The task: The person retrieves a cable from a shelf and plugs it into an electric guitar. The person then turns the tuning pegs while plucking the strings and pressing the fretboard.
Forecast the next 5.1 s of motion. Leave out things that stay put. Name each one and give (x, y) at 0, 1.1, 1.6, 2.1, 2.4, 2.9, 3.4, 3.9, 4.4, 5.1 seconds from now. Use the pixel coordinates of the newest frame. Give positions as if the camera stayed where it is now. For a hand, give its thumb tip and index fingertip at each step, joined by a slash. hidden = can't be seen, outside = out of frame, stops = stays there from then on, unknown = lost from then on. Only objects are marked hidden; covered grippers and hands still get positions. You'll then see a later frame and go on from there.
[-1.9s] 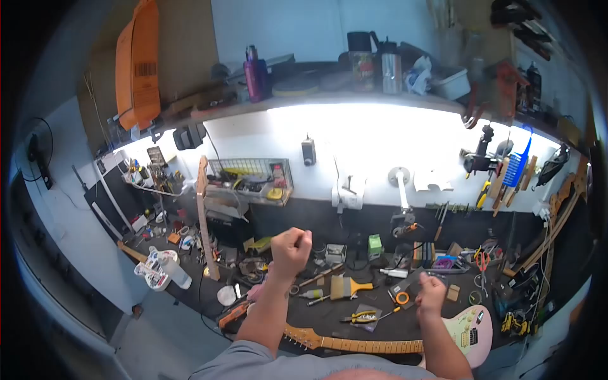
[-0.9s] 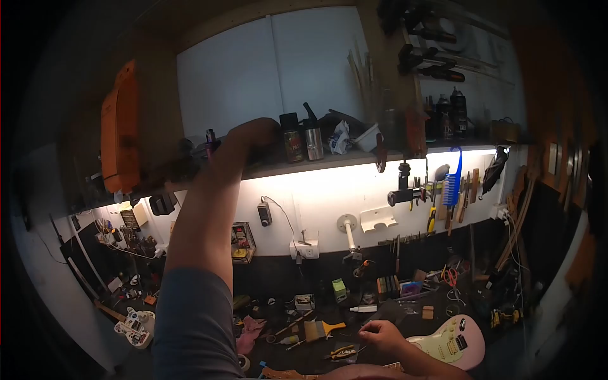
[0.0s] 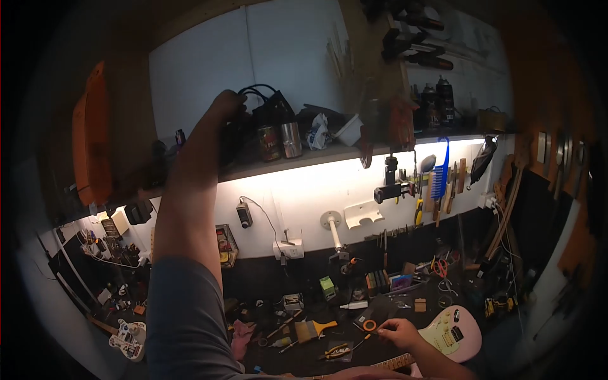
black instrument cable: (253, 91) (211, 27) (356, 259) (347, 355) (387, 321) (361, 353) (343, 339) (312, 328) (284, 311) (291, 308)
left hand: (246, 96)/(243, 106) outside (304, 251)/(295, 249) (306, 323)/(314, 316) (267, 318)/(268, 315) (260, 322)/(264, 321) (322, 354)/(326, 355) (293, 331)/(296, 328) (252, 230)/(255, 228) (264, 216)/(264, 214)
right hand: (378, 332)/(376, 332) (312, 297)/(308, 288) (343, 326)/(332, 311) (428, 290)/(425, 294) (520, 254)/(517, 249) unknown

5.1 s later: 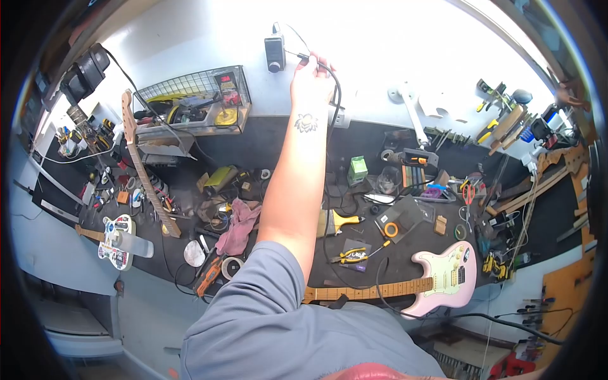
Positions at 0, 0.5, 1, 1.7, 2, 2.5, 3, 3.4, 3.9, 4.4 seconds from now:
black instrument cable: (383, 260) (380, 256) (390, 247) (477, 287) (424, 271) (384, 240) (382, 241) (384, 240) (384, 238) (371, 221)
left hand: (309, 58)/(308, 55) (305, 52)/(306, 51) (289, 41)/(297, 44) (357, 158)/(358, 156) (419, 325)/(420, 315) (382, 349)/(378, 343) (375, 348)/(372, 342) (371, 354)/(367, 348) (364, 355)/(362, 350) (345, 345)/(343, 338)

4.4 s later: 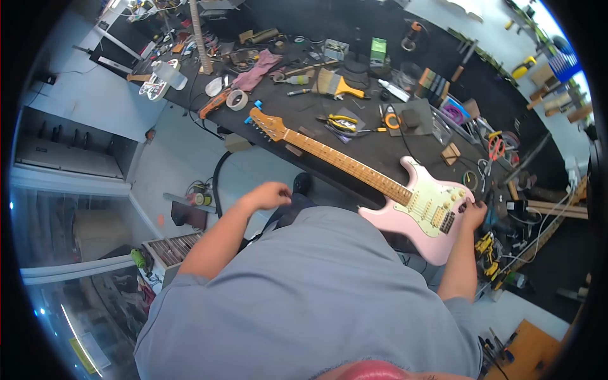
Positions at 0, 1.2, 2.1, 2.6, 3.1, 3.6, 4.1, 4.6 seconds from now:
black instrument cable: (385, 119) (339, 129) stops
pink electric guitar: (413, 199) (413, 199) (413, 199) (413, 199) (399, 189) (367, 168) (356, 159) (343, 157)
wooden neck rest block: (295, 148) (295, 148) (295, 148) (295, 148) (296, 148) (298, 148) (298, 146) (275, 137)
left hand: (284, 199)/(287, 193) (237, 114)/(236, 117) (254, 147)/(248, 150) (280, 165)/(282, 154) (303, 157)/(292, 146) (296, 156)/(286, 137) (298, 158)/(300, 136) (278, 149)/(270, 135)
right hand: (469, 196)/(478, 201) (318, 222)/(318, 225) (299, 222)/(304, 219) (304, 210)/(311, 210) (361, 185)/(377, 170) (334, 169)/(344, 160) (323, 164)/(334, 152) (312, 160)/(323, 149)

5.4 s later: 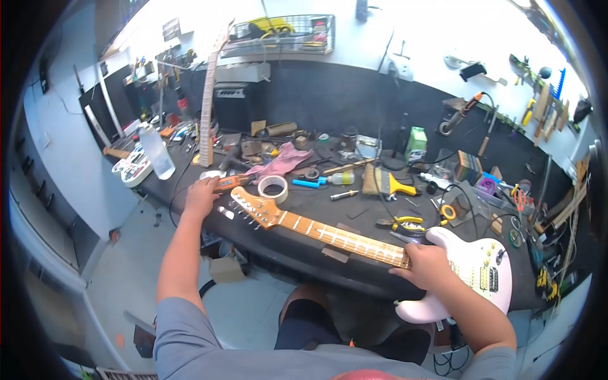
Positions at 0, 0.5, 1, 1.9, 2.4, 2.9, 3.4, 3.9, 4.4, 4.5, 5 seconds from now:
pink electric guitar: (418, 260) (450, 270) (454, 272) stops
left hand: (219, 197)/(217, 178) (240, 237)/(233, 226) (253, 232)/(250, 225) (252, 230)/(250, 228) (251, 223)/(253, 231) (252, 224)/(255, 230) (249, 222)/(254, 236) (250, 223)/(254, 234) (252, 228)/(250, 224) stops
right hand: (392, 275)/(410, 257) (459, 285)/(468, 277) (486, 261)/(489, 257) (488, 252)/(493, 249) (463, 278)/(472, 271) stops

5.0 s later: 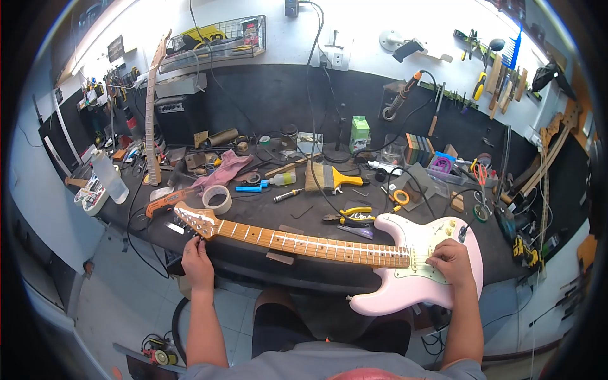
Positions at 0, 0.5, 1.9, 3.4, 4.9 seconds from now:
left hand: (200, 241)/(197, 238) (194, 239)/(192, 238) (193, 233)/(195, 234) (194, 235)/(191, 235) (191, 231)/(199, 238)

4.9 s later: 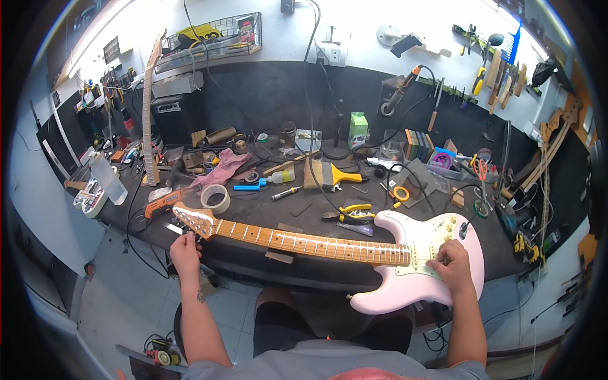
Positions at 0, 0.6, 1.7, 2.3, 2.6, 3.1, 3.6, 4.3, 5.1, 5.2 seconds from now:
left hand: (190, 231)/(198, 238) (189, 230)/(198, 239) (188, 229)/(198, 240) (188, 230)/(197, 242) (188, 230)/(196, 242) (194, 236)/(198, 245) (196, 237)/(198, 244) (191, 235)/(192, 240) (186, 231)/(186, 232) (186, 231)/(187, 232)

